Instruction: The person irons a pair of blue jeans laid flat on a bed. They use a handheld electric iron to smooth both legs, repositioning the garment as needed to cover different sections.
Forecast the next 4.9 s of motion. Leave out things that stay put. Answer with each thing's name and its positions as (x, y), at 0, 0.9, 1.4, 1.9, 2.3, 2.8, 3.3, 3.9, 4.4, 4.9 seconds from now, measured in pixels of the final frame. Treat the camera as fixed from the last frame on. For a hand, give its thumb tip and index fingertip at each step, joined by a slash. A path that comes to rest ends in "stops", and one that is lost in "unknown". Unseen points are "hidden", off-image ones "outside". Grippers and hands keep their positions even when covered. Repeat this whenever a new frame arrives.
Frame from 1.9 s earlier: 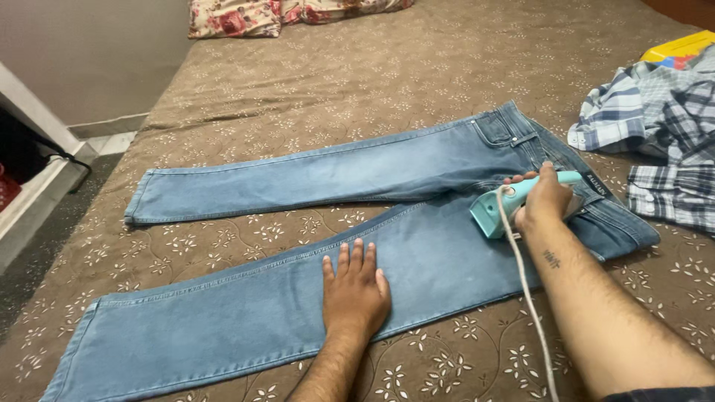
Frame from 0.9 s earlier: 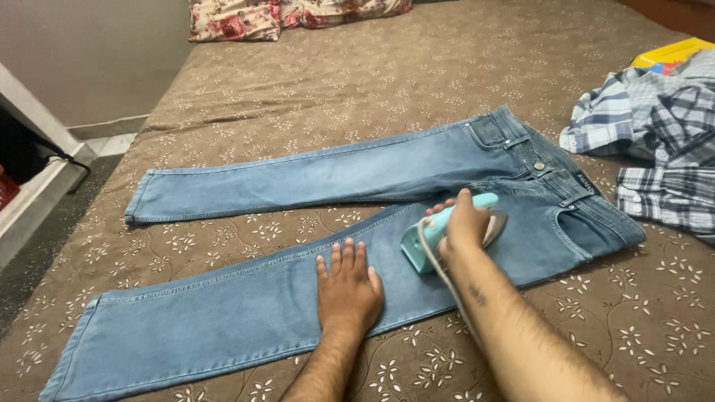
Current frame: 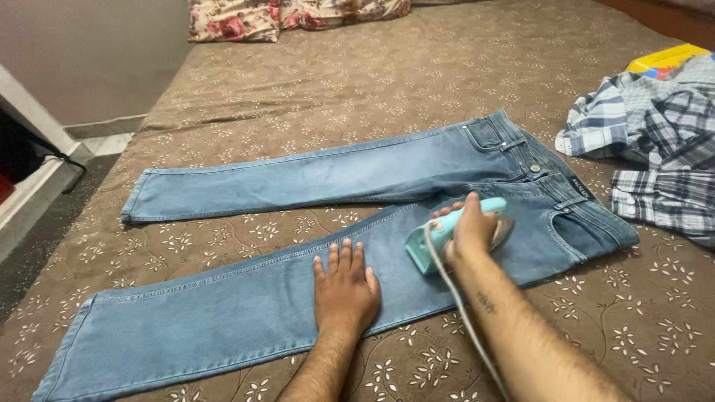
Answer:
turquoise electric iron: (455, 234) (477, 231) (475, 232) (514, 216) (489, 226) (517, 210) (445, 238) (473, 251) (461, 244) (449, 228)
left hand: (370, 272)/(357, 241) (370, 270)/(355, 241) (370, 270)/(356, 242) (370, 270)/(355, 241) (370, 268)/(356, 240) (369, 269)/(354, 240) (368, 267)/(353, 240) (365, 268)/(348, 240) (362, 267)/(344, 239) (355, 263)/(330, 239)
right hand: (472, 194)/(464, 205) (494, 187)/(488, 197) (491, 187)/(484, 198) (535, 174)/(528, 182) (508, 181)/(501, 191) (537, 164)/(531, 174) (444, 189)/(443, 201) (448, 214)/(453, 228) (436, 208)/(439, 223) (420, 189)/(426, 206)

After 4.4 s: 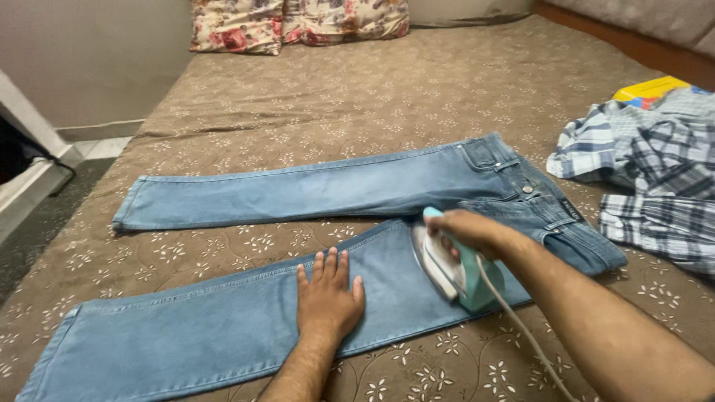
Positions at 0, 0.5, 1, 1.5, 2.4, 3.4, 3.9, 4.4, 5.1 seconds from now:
turquoise electric iron: (456, 260) (444, 244) (432, 245) (415, 259) (391, 285) (356, 275) (357, 274) (448, 302) (458, 285)
left hand: (358, 281)/(341, 252) (352, 277)/(327, 252) (345, 277)/(323, 250) (340, 276)/(321, 249) (312, 284)/(298, 256) (307, 286)/(297, 257) (307, 285)/(293, 256) (310, 285)/(297, 258) (379, 274)/(361, 246)
right hand: (432, 224)/(434, 239) (417, 205)/(422, 221) (401, 205)/(408, 227) (384, 219)/(393, 238) (354, 242)/(365, 260) (320, 237)/(341, 262) (322, 233)/(342, 255) (415, 260)/(418, 259) (427, 239)/(436, 237)

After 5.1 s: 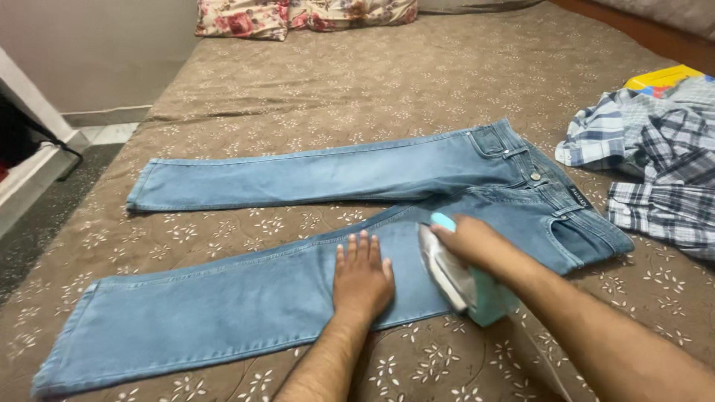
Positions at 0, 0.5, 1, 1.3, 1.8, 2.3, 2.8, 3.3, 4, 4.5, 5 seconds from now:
turquoise electric iron: (465, 271) (522, 260) (425, 270) (418, 267) (344, 275) (344, 266) (380, 250) (299, 269) (297, 263) (380, 242) (313, 248)
left hand: (388, 259)/(370, 233) (396, 261)/(372, 232) (370, 274)/(357, 246) (263, 291)/(250, 263) (191, 294)/(170, 278) (130, 302)/(94, 326) (128, 299)/(109, 307) (131, 303)/(95, 311) (232, 284)/(219, 260) (231, 289)/(218, 262) (225, 289)/(207, 264)
right hand: (435, 226)/(443, 224) (496, 214)/(510, 223) (398, 241)/(400, 233) (411, 244)/(394, 229) (309, 267)/(324, 246) (304, 258)/(324, 240) (344, 238)/(360, 218) (248, 266)/(274, 245) (248, 257)/(274, 239) (339, 227)/(360, 210) (263, 239)/(289, 225)

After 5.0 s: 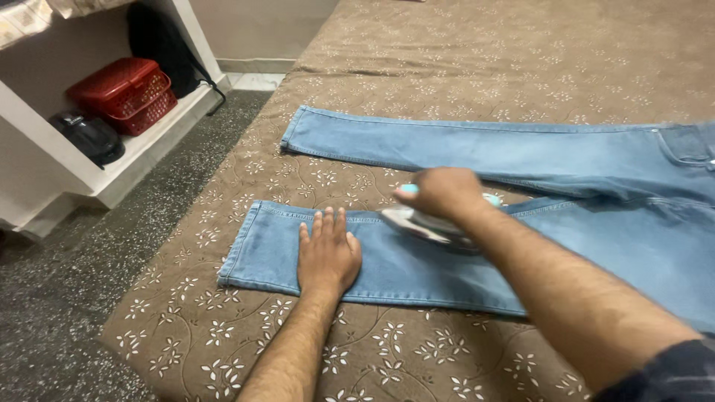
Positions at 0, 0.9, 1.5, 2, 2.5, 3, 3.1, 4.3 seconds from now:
turquoise electric iron: (440, 219) (517, 267) (487, 234) (568, 299) (520, 258) (470, 234) (459, 223) (488, 291)
left hand: (350, 236)/(337, 208) (355, 233)/(343, 207) (356, 233)/(347, 207) (359, 231)/(350, 209) stops
right hand: (396, 197)/(419, 190) (489, 218)/(492, 234) (467, 186)/(468, 204) (540, 243)/(543, 259) (500, 206)/(498, 226) (449, 189)/(451, 200) (436, 178)/(439, 197) (456, 240)/(459, 255)

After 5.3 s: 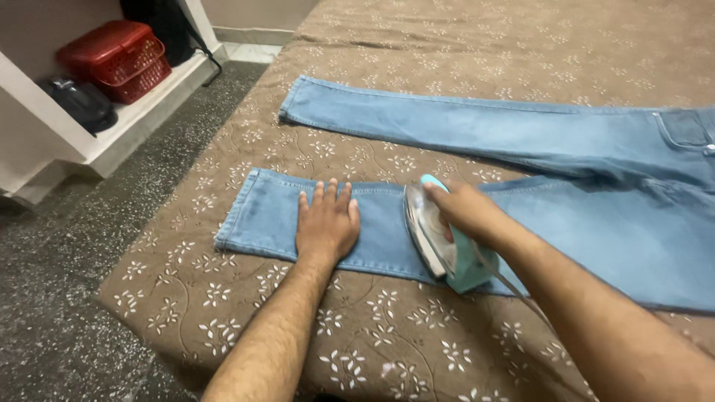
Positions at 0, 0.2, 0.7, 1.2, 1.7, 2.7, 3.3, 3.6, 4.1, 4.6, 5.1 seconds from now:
turquoise electric iron: (449, 234) (428, 212) (439, 253) (429, 256) (391, 212) (392, 243) (371, 205) (411, 265) (393, 228) (390, 212) (436, 254)
left hand: (355, 205)/(345, 183) (352, 208)/(342, 185) (355, 207)/(345, 185) (353, 207)/(344, 184) (352, 203)/(338, 178) (337, 198)/(326, 175) (325, 208)/(319, 183) (329, 209)/(323, 184) (335, 209)/(329, 184) (331, 207)/(325, 181) (375, 197)/(373, 186)
right hand: (428, 186)/(436, 210) (409, 163)/(416, 183) (417, 205)/(418, 224) (405, 206)/(405, 227) (369, 163)/(371, 185) (366, 194)/(367, 214) (344, 159)/(348, 182) (382, 216)/(385, 241) (368, 176)/(382, 212) (367, 163)/(380, 192) (410, 199)/(422, 228)

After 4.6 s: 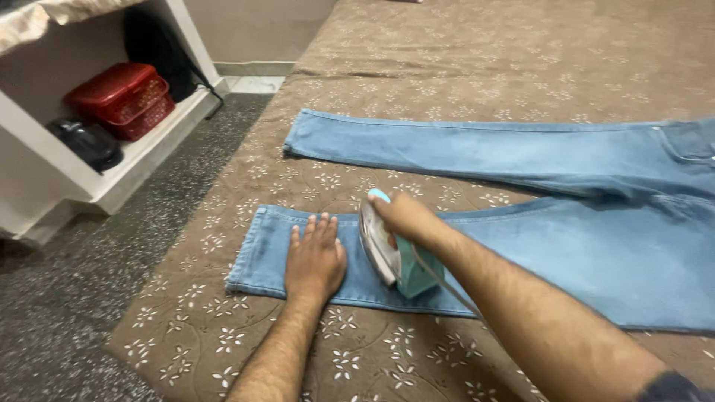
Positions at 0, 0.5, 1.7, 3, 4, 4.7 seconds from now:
turquoise electric iron: (399, 245) (451, 287) (551, 277) (364, 268) (342, 253) (349, 268)
left hand: (339, 243)/(332, 217) (384, 231)/(381, 218) (422, 252)/(402, 221) (310, 245)/(301, 217) (304, 240)/(300, 214) (367, 230)/(326, 209)
right hand: (372, 197)/(388, 224) (420, 232)/(433, 261) (523, 228)/(526, 249) (337, 225)/(349, 246) (316, 209)/(327, 234) (376, 230)/(373, 231)

